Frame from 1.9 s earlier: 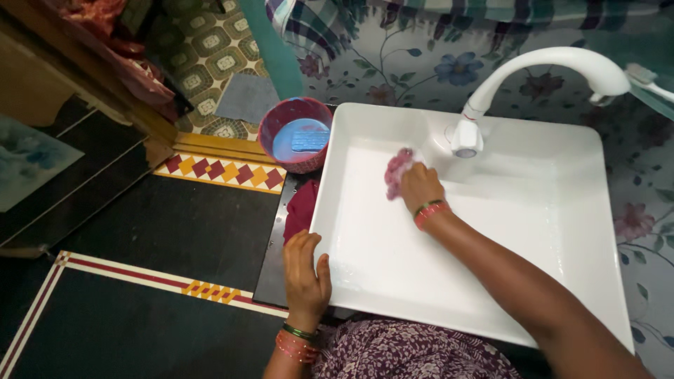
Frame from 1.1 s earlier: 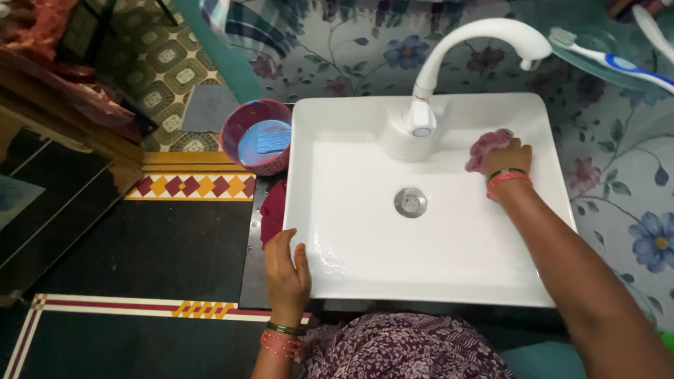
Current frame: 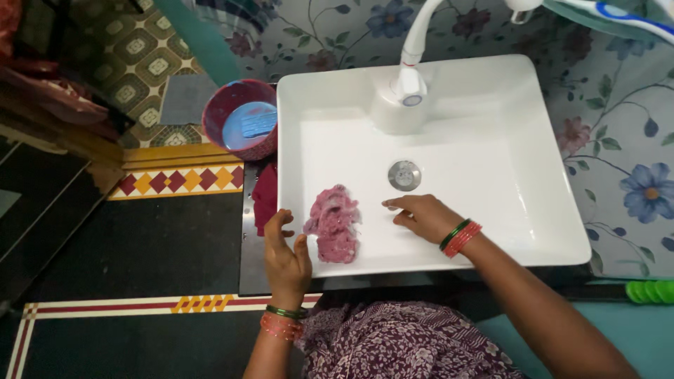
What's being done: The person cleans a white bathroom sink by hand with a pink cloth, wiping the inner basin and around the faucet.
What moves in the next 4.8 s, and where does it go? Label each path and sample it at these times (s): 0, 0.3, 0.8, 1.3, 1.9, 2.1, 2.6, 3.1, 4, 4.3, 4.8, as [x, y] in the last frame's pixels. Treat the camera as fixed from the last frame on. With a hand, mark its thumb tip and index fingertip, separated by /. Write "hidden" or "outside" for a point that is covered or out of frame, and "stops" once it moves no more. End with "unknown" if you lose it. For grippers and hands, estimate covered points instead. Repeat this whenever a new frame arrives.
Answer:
pink cloth: [334, 223] [332, 220] [320, 130] [318, 222] [437, 207] [387, 209] [317, 124] [321, 224] [509, 197] [488, 128] [447, 123]
left hand: [303, 232]/[283, 211] [305, 232]/[283, 210] [308, 231]/[286, 210] [298, 227]/[277, 210] [302, 226]/[287, 208] [304, 227]/[288, 210] [296, 226]/[282, 212] [302, 227]/[292, 211] [303, 243]/[307, 227] [308, 246]/[301, 227] [292, 241]/[288, 222]
right hand: [394, 220]/[384, 203] [361, 244]/[330, 214] [334, 150]/[310, 132] [335, 250]/[315, 235] [450, 234]/[423, 232] [394, 234]/[370, 238] [326, 141]/[312, 120] [330, 251]/[316, 242] [511, 240]/[523, 237] [490, 153]/[506, 152] [444, 145]/[442, 128]

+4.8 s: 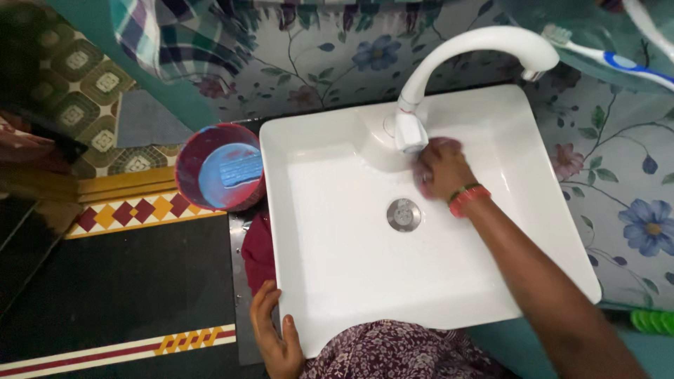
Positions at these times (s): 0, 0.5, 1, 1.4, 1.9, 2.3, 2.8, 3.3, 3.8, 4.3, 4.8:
pink cloth: [435, 165] [488, 215] [499, 211] [382, 222] [462, 175] [359, 183] [312, 183] [417, 197] [486, 147] [510, 245] [343, 281]
left hand: [283, 314]/[276, 292] [284, 317]/[278, 293] [305, 306]/[291, 281] [318, 273]/[306, 238] [320, 270]/[308, 238] [320, 265]/[308, 236] [308, 255]/[303, 234] [312, 258]/[301, 234] [312, 260]/[303, 238] [312, 260]/[304, 238] [312, 268]/[311, 249]
right hand: [430, 179]/[427, 161] [487, 241]/[474, 231] [490, 242]/[488, 215] [380, 245]/[375, 243] [457, 202]/[448, 174] [367, 219]/[355, 192] [317, 222]/[300, 195] [430, 238]/[415, 207] [474, 180]/[474, 137] [499, 251]/[505, 238] [364, 304]/[340, 288]

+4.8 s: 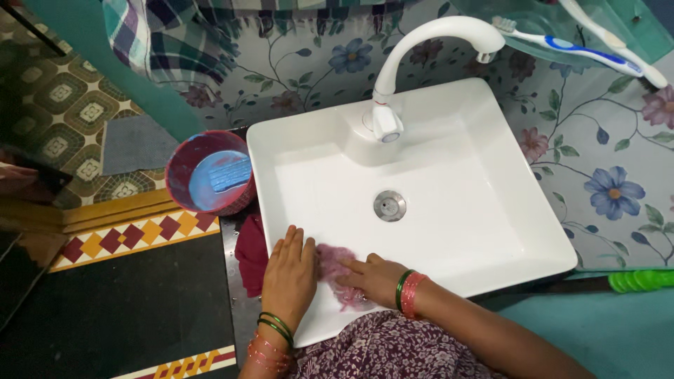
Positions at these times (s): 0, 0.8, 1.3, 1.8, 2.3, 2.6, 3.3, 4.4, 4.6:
pink cloth: [340, 273] [381, 223] [316, 173] [317, 260] [491, 215] [483, 225] [427, 152] [457, 229] [361, 257]
left hand: [310, 257]/[308, 239] [315, 249]/[312, 232] [297, 241]/[285, 217] [301, 243]/[286, 218] [313, 250]/[304, 226] stops
right hand: [362, 293]/[338, 280] [367, 220]/[362, 223] [328, 182]/[299, 166] [329, 302]/[304, 266] [482, 224]/[473, 205] [487, 232]/[479, 211] [432, 174]/[420, 145] [449, 243]/[449, 224] [362, 272]/[366, 268]

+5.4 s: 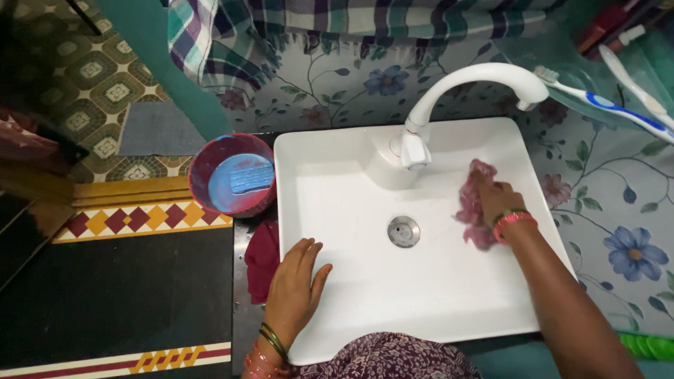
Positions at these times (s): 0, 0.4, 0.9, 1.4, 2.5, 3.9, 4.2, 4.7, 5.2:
pink cloth: [477, 202] [433, 172] [486, 199] [489, 283] [325, 173] [507, 257] [461, 280] [334, 261] [322, 175]
left hand: [329, 266]/[317, 244] [331, 266]/[319, 244] [331, 268]/[322, 246] [331, 269]/[325, 250] [319, 255]/[311, 234] [317, 259]/[311, 243] [314, 259]/[311, 243] [298, 254]/[302, 239] [298, 249]/[300, 236]
right hand: [478, 193]/[477, 171] [433, 189]/[429, 171] [475, 218]/[480, 191] [476, 288]/[482, 277] [333, 191]/[319, 170] [514, 252]/[514, 249] [452, 297]/[450, 280] [352, 286]/[335, 253] [337, 195]/[316, 167]

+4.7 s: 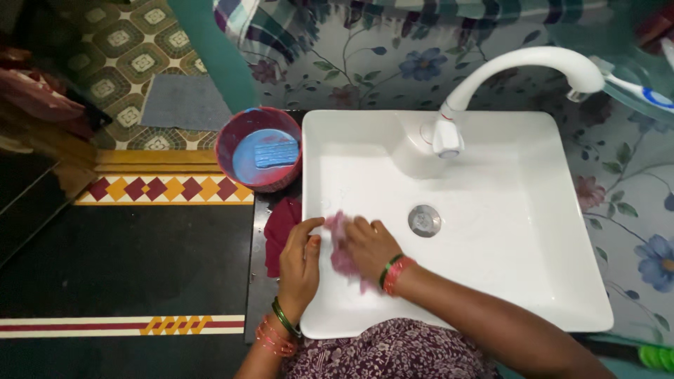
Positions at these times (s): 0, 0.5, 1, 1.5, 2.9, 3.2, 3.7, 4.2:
pink cloth: [345, 248] [340, 162] [404, 198] [475, 165] [408, 278] [363, 291] [326, 188] [388, 195]
left hand: [314, 236]/[319, 222] [315, 231]/[317, 219] [318, 232]/[318, 219] [325, 237]/[318, 221] [299, 233]/[296, 214] [296, 231]/[291, 207] [300, 227]/[291, 207] [303, 225]/[290, 208]
right hand: [362, 275]/[347, 240] [354, 184]/[336, 154] [418, 217]/[400, 187] [467, 185]/[475, 154] [423, 291]/[393, 270] [366, 293]/[358, 294] [333, 220]/[319, 176] [404, 211]/[386, 188]

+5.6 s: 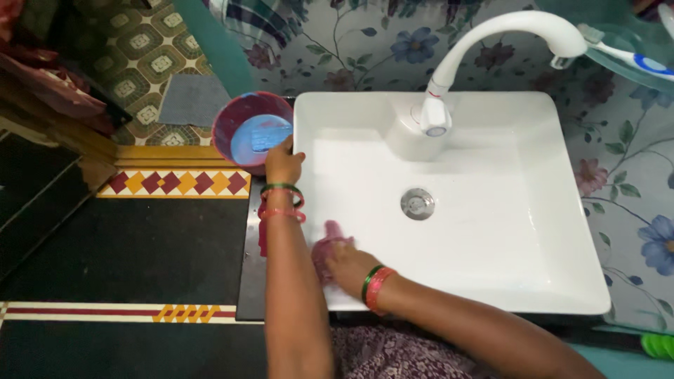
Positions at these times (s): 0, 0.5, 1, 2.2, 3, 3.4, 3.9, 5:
pink cloth: [330, 254] [320, 151] [381, 176] [439, 264] [325, 153] [358, 153] [440, 168] [510, 267]
left hand: [302, 155]/[298, 136] [297, 152]/[295, 134] [295, 153]/[288, 132] [302, 142]/[294, 126] [299, 139]/[290, 124] [298, 140]/[289, 122] [297, 141]/[288, 121] [295, 134]/[292, 126]
right hand: [336, 274]/[336, 261] [330, 186]/[317, 146] [394, 203]/[381, 171] [426, 269]/[430, 280] [333, 182]/[321, 154] [361, 182]/[359, 145] [439, 196]/[443, 163] [479, 278]/[492, 267]

